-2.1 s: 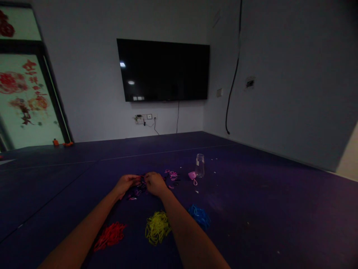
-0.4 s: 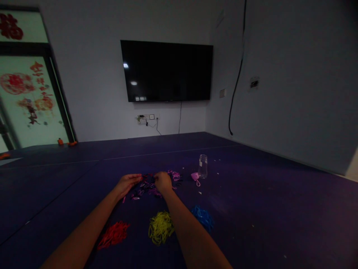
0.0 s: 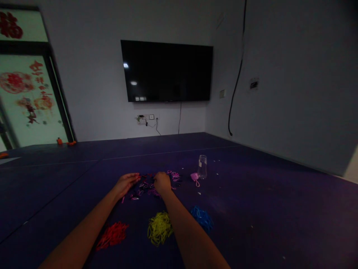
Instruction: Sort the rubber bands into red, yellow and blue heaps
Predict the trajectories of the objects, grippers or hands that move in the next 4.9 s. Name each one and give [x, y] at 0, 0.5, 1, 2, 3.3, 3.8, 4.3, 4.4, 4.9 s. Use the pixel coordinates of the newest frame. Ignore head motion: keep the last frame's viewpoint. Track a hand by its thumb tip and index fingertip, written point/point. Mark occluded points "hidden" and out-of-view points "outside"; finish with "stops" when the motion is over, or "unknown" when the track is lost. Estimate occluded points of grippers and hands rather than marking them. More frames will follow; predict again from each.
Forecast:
left hand: [138, 179]/[138, 174] [135, 177]/[135, 174] [133, 171]/[133, 175] [145, 181]/[146, 179] [141, 182]/[142, 187] [141, 182]/[142, 185] [140, 182]/[142, 184] [141, 181]/[142, 184] [142, 174]/[142, 177]

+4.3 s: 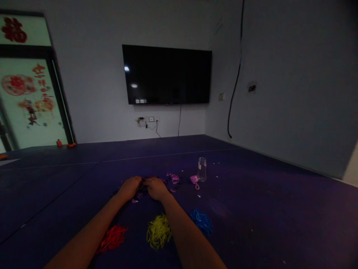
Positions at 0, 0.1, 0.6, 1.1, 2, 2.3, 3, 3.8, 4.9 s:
left hand: [140, 184]/[142, 186] [140, 184]/[142, 187] [142, 176]/[142, 180] unknown
right hand: [148, 188]/[142, 187] [148, 189]/[142, 187] [147, 186]/[141, 182] [140, 184]/[133, 181] [155, 186]/[146, 179] [175, 199]/[165, 191] outside [152, 208]/[147, 211] [152, 181]/[151, 179]

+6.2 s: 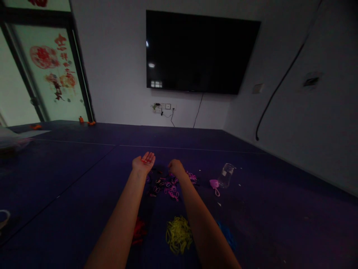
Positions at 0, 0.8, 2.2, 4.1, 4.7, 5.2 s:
right hand: [172, 171]/[168, 168] [165, 171]/[160, 169] [161, 173]/[159, 171] [159, 162]/[153, 162] [203, 187]/[194, 186] [224, 208]/[215, 202]

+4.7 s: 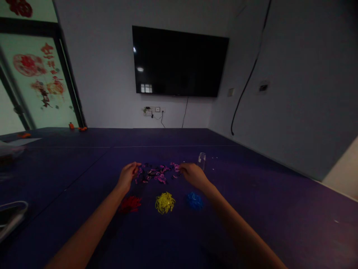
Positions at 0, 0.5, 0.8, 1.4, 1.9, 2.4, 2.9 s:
left hand: [137, 162]/[140, 164] [133, 185]/[135, 184] [127, 181]/[129, 181] [127, 183]/[133, 184] stops
right hand: [183, 170]/[177, 171] [201, 186]/[194, 183] [202, 187]/[196, 183] [196, 183]/[191, 175] [194, 184]/[188, 179] stops

